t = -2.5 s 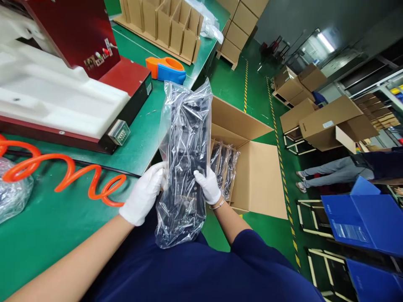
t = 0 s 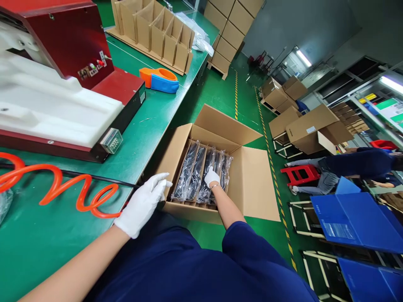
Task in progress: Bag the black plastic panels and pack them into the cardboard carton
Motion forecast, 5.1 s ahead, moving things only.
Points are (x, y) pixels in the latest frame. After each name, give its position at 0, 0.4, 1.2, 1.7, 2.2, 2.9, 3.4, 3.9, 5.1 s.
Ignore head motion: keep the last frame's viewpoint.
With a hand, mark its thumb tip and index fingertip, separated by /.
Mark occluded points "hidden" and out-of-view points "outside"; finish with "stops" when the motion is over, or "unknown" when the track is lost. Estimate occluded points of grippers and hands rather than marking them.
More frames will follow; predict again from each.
left hand: (167, 180)/(168, 175) (168, 182)/(169, 177) (170, 182)/(170, 179) (170, 183)/(170, 179) (169, 183)/(170, 179) (169, 184)/(171, 180) (171, 185)/(173, 182) stops

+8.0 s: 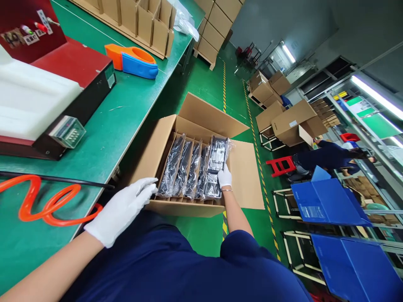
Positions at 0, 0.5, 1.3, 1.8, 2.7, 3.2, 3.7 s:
right hand: (222, 172)/(223, 165) (217, 170)/(220, 162) (215, 170)/(218, 162) stops

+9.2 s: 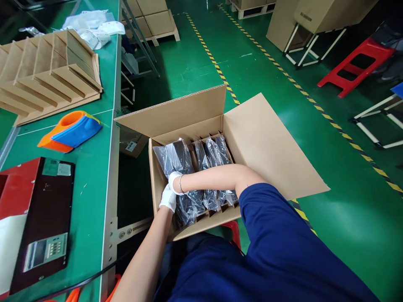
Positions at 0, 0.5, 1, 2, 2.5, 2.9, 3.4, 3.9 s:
bagged black plastic panel: (217, 167) (217, 167) (217, 167) (217, 167) (217, 170) (213, 172) (206, 175) (204, 175)

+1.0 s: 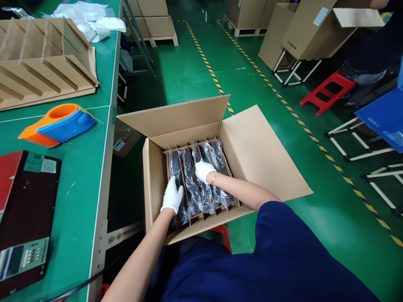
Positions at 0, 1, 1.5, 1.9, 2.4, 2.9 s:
bagged black plastic panel: (215, 173) (215, 173) (212, 174) (209, 176) (203, 178) (201, 178)
bagged black plastic panel: (190, 181) (188, 178) (188, 179) (188, 179) (182, 180) (181, 181)
left hand: (182, 188)/(176, 177) (202, 181)/(199, 177) (191, 184)/(193, 183) (191, 186)/(193, 183) (189, 186)/(191, 186) (187, 185)/(189, 185)
right hand: (198, 179)/(196, 171) (191, 175)/(188, 162) (205, 171)/(208, 167) unknown

